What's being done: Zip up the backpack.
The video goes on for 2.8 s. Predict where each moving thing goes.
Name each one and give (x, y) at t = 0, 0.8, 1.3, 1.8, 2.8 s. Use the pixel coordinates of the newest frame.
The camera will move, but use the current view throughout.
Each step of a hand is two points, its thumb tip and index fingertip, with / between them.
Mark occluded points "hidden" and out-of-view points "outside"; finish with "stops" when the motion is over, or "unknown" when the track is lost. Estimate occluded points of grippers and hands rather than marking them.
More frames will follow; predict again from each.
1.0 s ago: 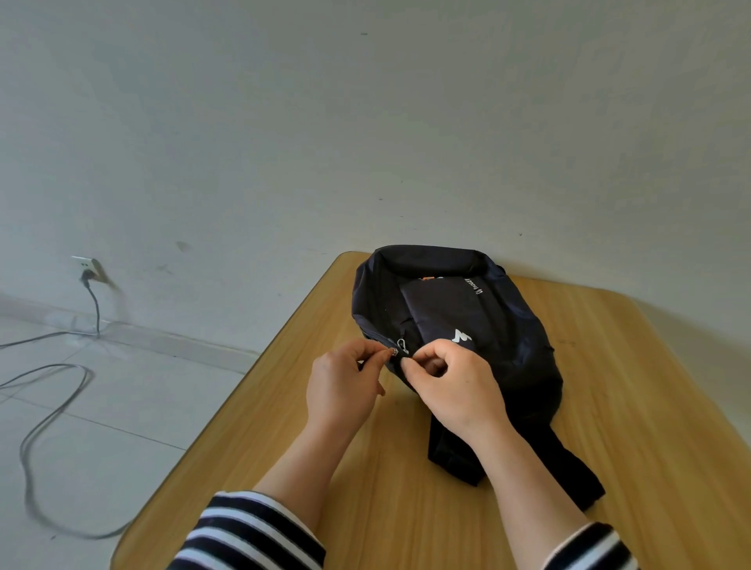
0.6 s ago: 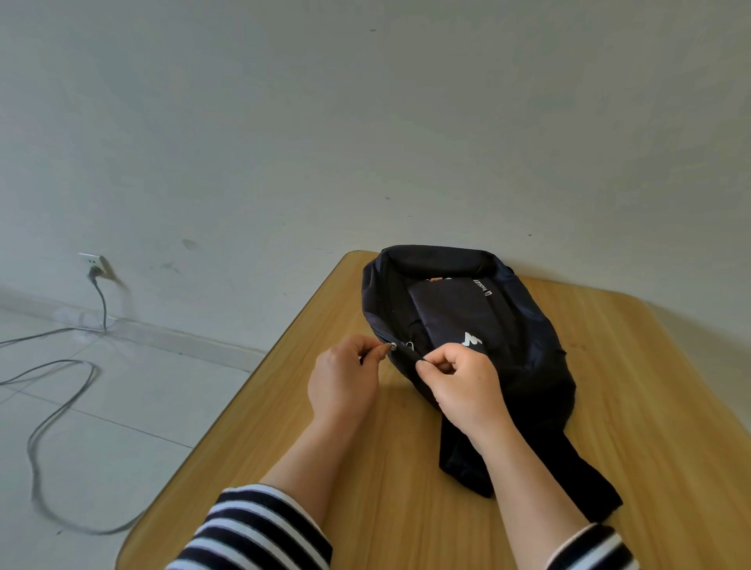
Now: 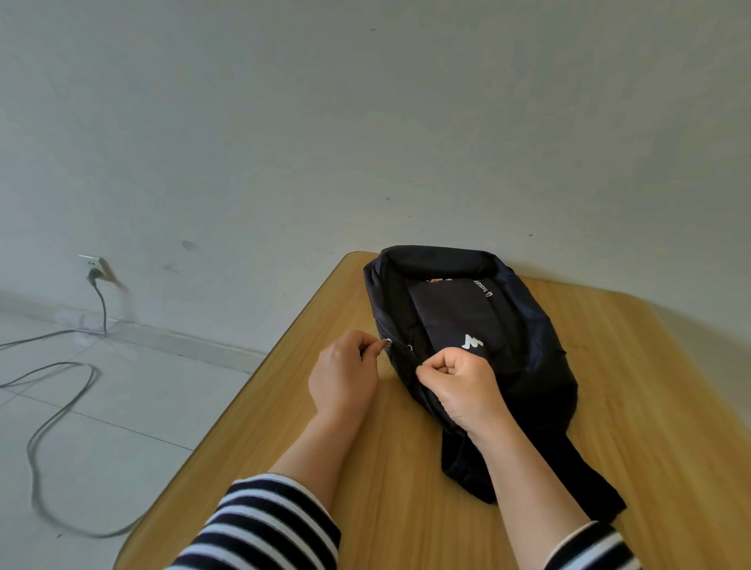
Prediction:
black backpack: (474, 337) (473, 335) (472, 337) (467, 338) (488, 330)
left hand: (377, 336)/(377, 341) (366, 317)/(366, 323) (368, 315)/(367, 323) (439, 363)/(379, 332) (458, 362)/(408, 311)
right hand: (421, 371)/(422, 378) (422, 374)/(422, 380) (416, 378)/(418, 386) (508, 368)/(519, 340) (510, 373)/(533, 351)

